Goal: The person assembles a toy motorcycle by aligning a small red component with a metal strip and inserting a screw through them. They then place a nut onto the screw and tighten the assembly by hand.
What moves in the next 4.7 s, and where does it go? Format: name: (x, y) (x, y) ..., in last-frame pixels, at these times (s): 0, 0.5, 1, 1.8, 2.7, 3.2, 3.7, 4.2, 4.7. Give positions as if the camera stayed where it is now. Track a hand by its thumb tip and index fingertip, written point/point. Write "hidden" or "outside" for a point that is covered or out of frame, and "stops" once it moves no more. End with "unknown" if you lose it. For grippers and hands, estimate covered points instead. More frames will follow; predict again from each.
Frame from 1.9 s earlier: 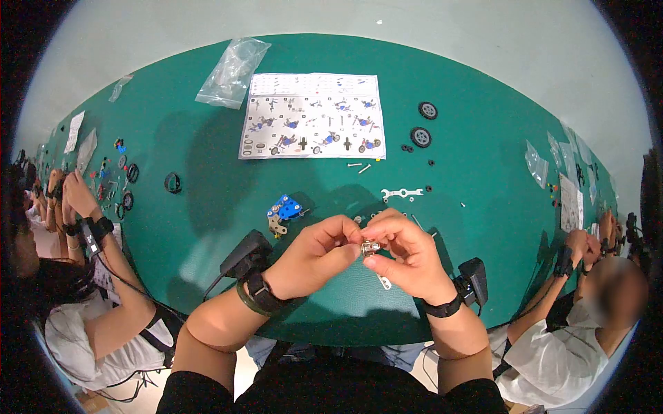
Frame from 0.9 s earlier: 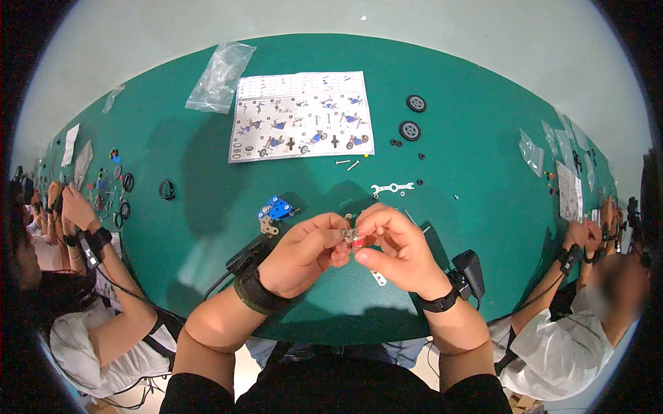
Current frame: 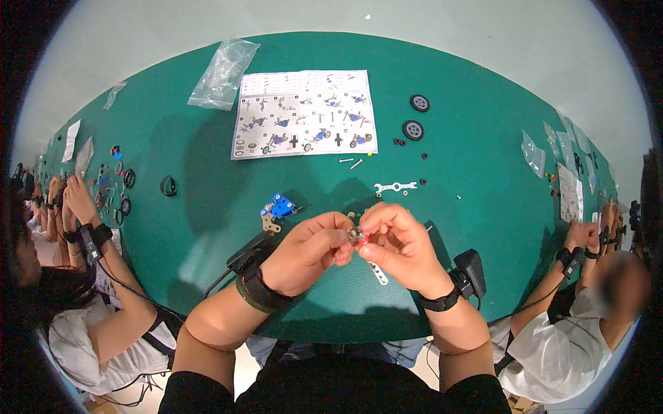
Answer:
left hand: (346, 232)/(348, 239) (343, 231)/(350, 232) (347, 239)/(348, 240) (348, 238)/(348, 236) (346, 235)/(349, 230) (349, 242)/(345, 232) (350, 245)/(351, 230) (356, 256)/(368, 233) (349, 251)/(360, 229)
right hand: (363, 251)/(366, 231) (363, 247)/(364, 225) (367, 244)/(369, 230) (369, 239)/(372, 228) (373, 236)/(370, 224) (367, 236)/(365, 223) (365, 241)/(365, 230) stops

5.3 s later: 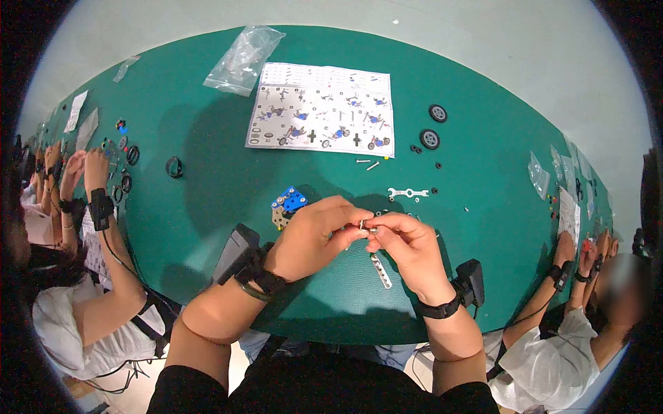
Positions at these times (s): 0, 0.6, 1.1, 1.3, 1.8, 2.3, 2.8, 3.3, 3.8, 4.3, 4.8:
small metal bracket: (362, 225) (354, 206) (358, 206) (356, 207) (352, 206) (347, 207) stops
metal bracket with red piece: (372, 230) (387, 219) (387, 217) (388, 219) (388, 220) (387, 226) (387, 225) (377, 230) stops
left hand: (360, 236)/(368, 216) (355, 215)/(361, 196) (356, 220)/(367, 197) (354, 218)/(366, 199) (347, 211)/(356, 197) (340, 207)/(346, 200) (337, 205)/(346, 194) (369, 244)/(375, 218) (367, 241)/(371, 221) (370, 237)/(374, 225) (362, 234)/(368, 228)
right hand: (379, 229)/(368, 223) (393, 223)/(389, 213) (394, 224)/(394, 213) (394, 224)/(393, 213) (393, 226)/(392, 212) (390, 235)/(389, 218) (389, 235)/(388, 217) (384, 239)/(385, 226) (380, 244)/(384, 231) stops

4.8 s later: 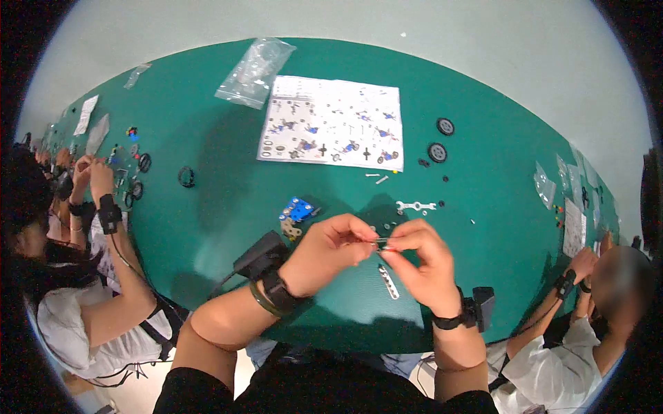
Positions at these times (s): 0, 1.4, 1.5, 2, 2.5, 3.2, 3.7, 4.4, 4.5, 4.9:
small metal bracket: (352, 220) (352, 220) (352, 220) (358, 224) (373, 246) (378, 248) (385, 251) stops
metal bracket with red piece: (382, 244) hidden hidden hidden (413, 221) stops
short silver screw: (379, 240) (407, 229) (401, 229) (390, 237) (378, 247) (382, 247) stops
left hand: (371, 246)/(376, 240) (348, 219)/(355, 201) (349, 221)/(355, 207) (354, 228)/(356, 220) (370, 244)/(375, 237) (375, 251)/(376, 241) (376, 253)/(375, 245) (375, 254)/(376, 236) (374, 252)/(375, 234) (376, 253)/(380, 229)
right hand: (388, 254)/(395, 248) (412, 234)/(409, 228) (408, 234)/(403, 228) (396, 244)/(393, 234) (382, 252)/(383, 245) (384, 251)/(387, 243) (392, 251)/(394, 244) stops

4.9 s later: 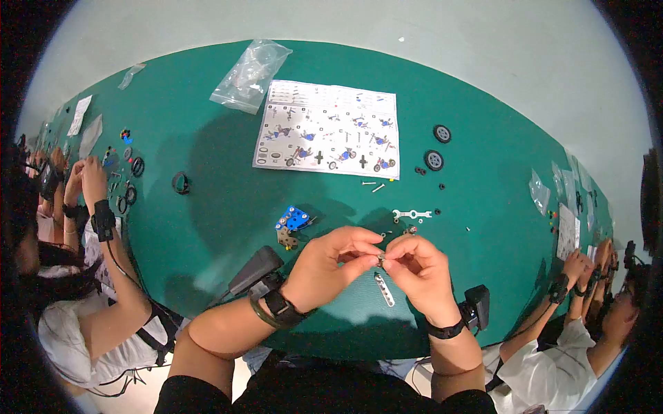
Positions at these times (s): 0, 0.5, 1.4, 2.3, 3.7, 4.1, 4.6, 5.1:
small metal bracket: (380, 260) (379, 257) (380, 256) (377, 266) (324, 205) (324, 203) (314, 200) (315, 202)
left hand: (374, 263)/(378, 240) (374, 261)/(378, 246) (374, 261)/(379, 246) (374, 273)/(376, 261) (319, 210)/(316, 199) (318, 211)/(315, 197) (310, 206)/(307, 194) (309, 207)/(306, 195)
right hand: (385, 264)/(390, 256) (383, 264)/(394, 247) (384, 262)/(397, 236) (383, 269)/(387, 261) (448, 220)/(448, 213) (457, 217)/(458, 210) (463, 215)/(465, 207) (464, 214)/(465, 208)

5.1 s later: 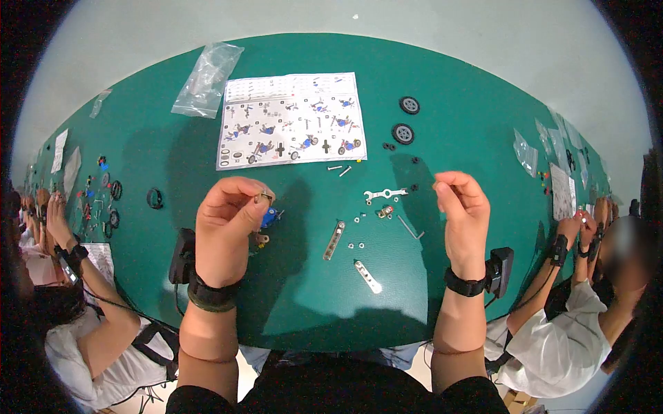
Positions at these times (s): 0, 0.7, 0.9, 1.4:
left hand: (262, 203)/(256, 191) (338, 276)/(343, 270) (349, 305)/(356, 298) (354, 309)/(359, 304)

